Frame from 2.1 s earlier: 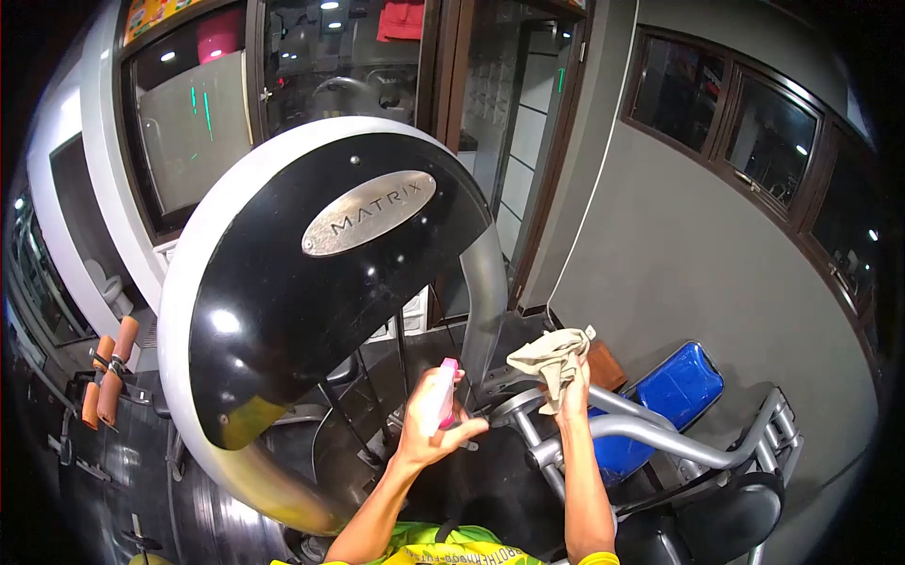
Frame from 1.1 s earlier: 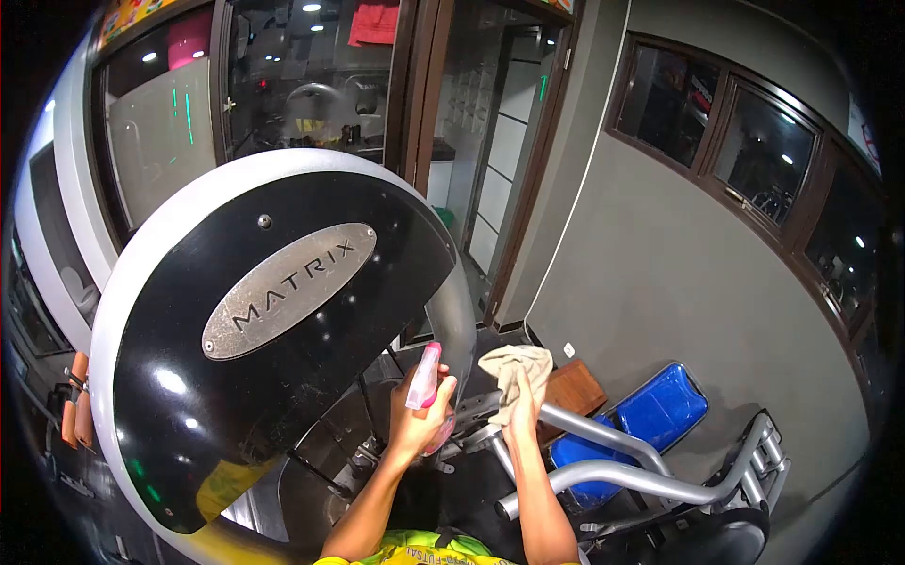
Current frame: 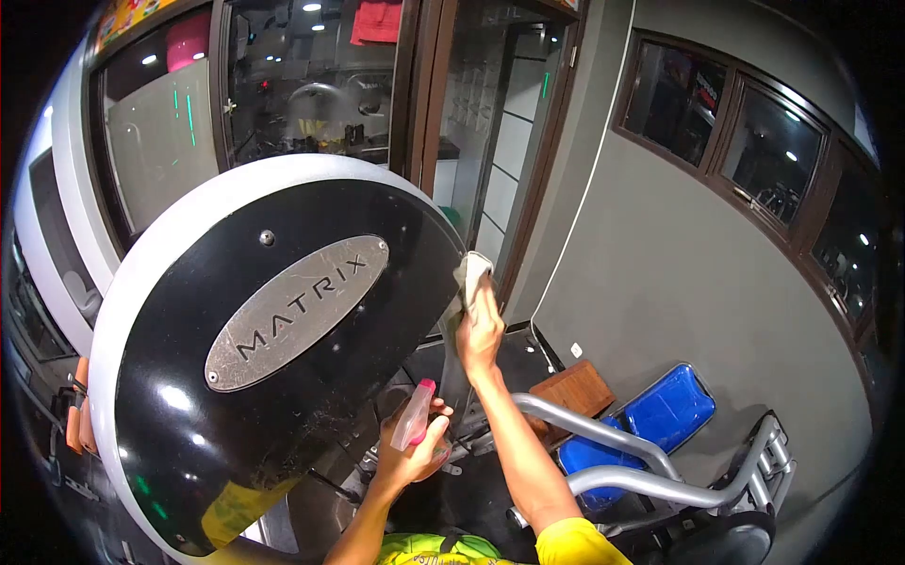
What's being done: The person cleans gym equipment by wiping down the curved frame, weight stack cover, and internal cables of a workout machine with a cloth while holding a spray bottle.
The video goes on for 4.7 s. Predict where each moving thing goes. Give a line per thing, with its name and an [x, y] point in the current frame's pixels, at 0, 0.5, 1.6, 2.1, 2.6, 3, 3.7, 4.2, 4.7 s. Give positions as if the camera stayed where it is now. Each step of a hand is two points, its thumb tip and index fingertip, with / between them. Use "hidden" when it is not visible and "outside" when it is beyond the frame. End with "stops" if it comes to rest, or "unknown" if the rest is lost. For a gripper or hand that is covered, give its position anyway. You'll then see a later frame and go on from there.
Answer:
clear spray bottle with pink nozzle: [420, 429] [404, 444] [423, 464] [423, 459] [422, 457] [421, 460] [427, 457] [416, 458] [415, 460]
beige cleaning cloth: [475, 284] [480, 298] [483, 313] [481, 275] [487, 315] [425, 199] [489, 355] [483, 292] [496, 367]
left hand: [444, 421]/[437, 402] [433, 434]/[425, 415] [453, 464]/[448, 429] [450, 466]/[446, 432] [448, 457]/[446, 431] [444, 459]/[442, 432] [448, 456]/[445, 430] [438, 455]/[434, 437] [432, 457]/[434, 439]
right hand: [474, 307]/[477, 279] [447, 335]/[436, 305] [468, 350]/[461, 320] [463, 301]/[478, 272] [484, 317]/[490, 300] [454, 241]/[434, 195] [489, 357]/[491, 337] [483, 315]/[487, 292] [500, 356]/[504, 347]

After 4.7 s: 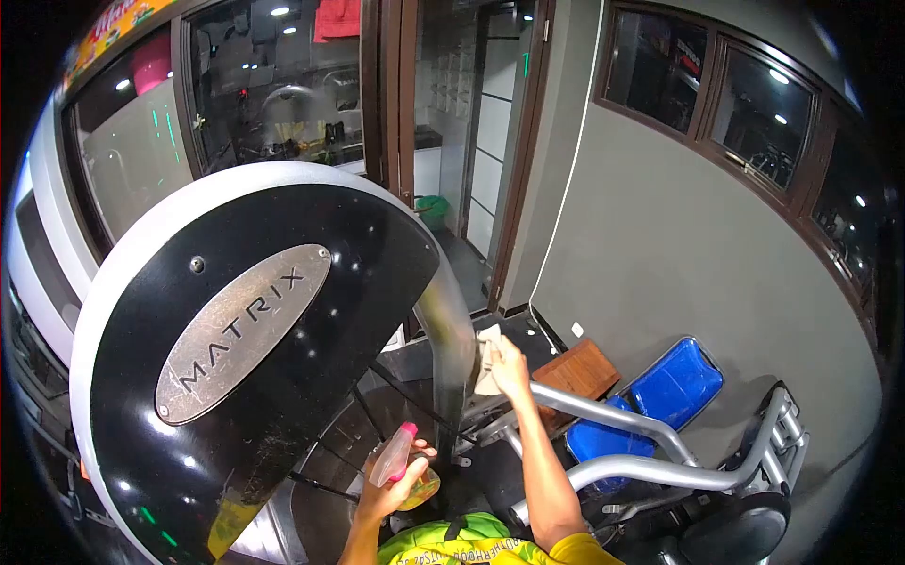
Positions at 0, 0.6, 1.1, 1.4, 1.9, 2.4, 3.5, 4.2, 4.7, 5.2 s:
beige cleaning cloth: [488, 359] [470, 319] [465, 366] [460, 273] [472, 379] [468, 312] [467, 334] [467, 279] [482, 373] [465, 323]
right hand: [490, 348]/[495, 337] [471, 303]/[483, 292] [484, 342]/[481, 324] [467, 280]/[465, 259] [482, 364]/[484, 345] [418, 340]/[401, 321] [436, 338]/[424, 315] [453, 305]/[450, 273] [493, 368]/[489, 348] [436, 352]/[420, 327]

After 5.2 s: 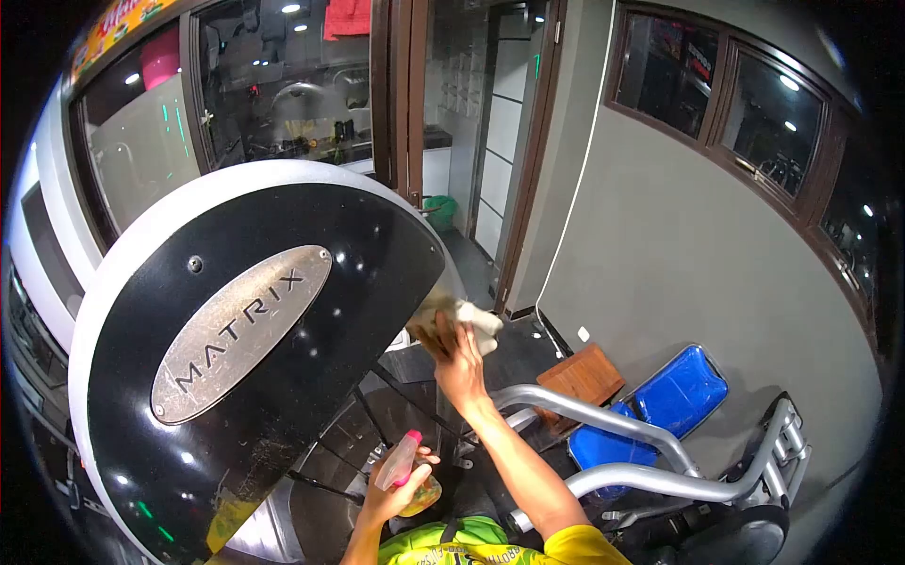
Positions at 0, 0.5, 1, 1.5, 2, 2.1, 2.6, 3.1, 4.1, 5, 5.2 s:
clear spray bottle with pink nozzle: [407, 473] [406, 478] [408, 482] [419, 483] [415, 482] [416, 482] [428, 483] [423, 481] stops
beige cleaning cloth: [471, 326] [455, 403] [458, 325] [451, 316] [454, 385] [451, 409] [468, 296] [476, 318] [483, 345] [477, 331] [447, 293]
left hand: [427, 467]/[424, 448] [426, 471]/[423, 453] [429, 476]/[426, 457] [441, 481]/[438, 459] [437, 480]/[435, 458] [437, 480]/[435, 458] [449, 483]/[448, 456] [444, 479]/[443, 457] [446, 478]/[443, 448] stops
right hand: [441, 355]/[425, 328] [477, 390]/[468, 372] [420, 344]/[407, 334] [416, 343]/[408, 326] [430, 400]/[419, 397] [442, 390]/[427, 384] [479, 293]/[483, 282] [468, 337]/[478, 316] [475, 365]/[480, 350] [470, 349]/[475, 329] [447, 324]/[444, 299]

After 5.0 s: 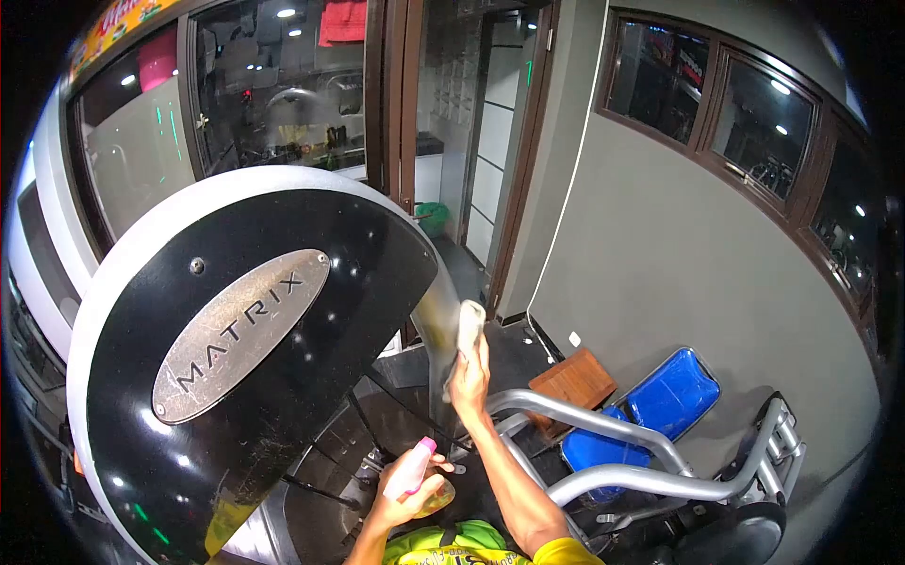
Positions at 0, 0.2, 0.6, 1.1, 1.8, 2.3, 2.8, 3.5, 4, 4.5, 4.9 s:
clear spray bottle with pink nozzle: [419, 479] [417, 477] [397, 472] [407, 474] [407, 481] [410, 477] [420, 466] [438, 451] [423, 459] [415, 482] [424, 489]
beige cleaning cloth: [470, 335] [440, 297] [467, 361] [452, 346] [463, 298] [433, 328] [478, 426] [519, 380] [448, 366] [492, 357] [451, 382]
left hand: [440, 482]/[434, 449] [437, 479]/[433, 449] [416, 466]/[414, 448] [428, 469]/[424, 449] [425, 478]/[422, 457] [428, 469]/[422, 454] [439, 453]/[432, 446] [460, 438]/[452, 431] [441, 446]/[432, 435] [433, 469]/[425, 458] [447, 479]/[437, 464]
right hand: [462, 353]/[467, 333] [440, 328]/[437, 303] [462, 382]/[464, 361] [456, 367]/[453, 344] [463, 327]/[464, 306] [439, 343]/[422, 321] [498, 430]/[472, 427] [529, 374]/[529, 361] [451, 391]/[436, 376] [497, 373]/[489, 358] [440, 399]/[431, 386]

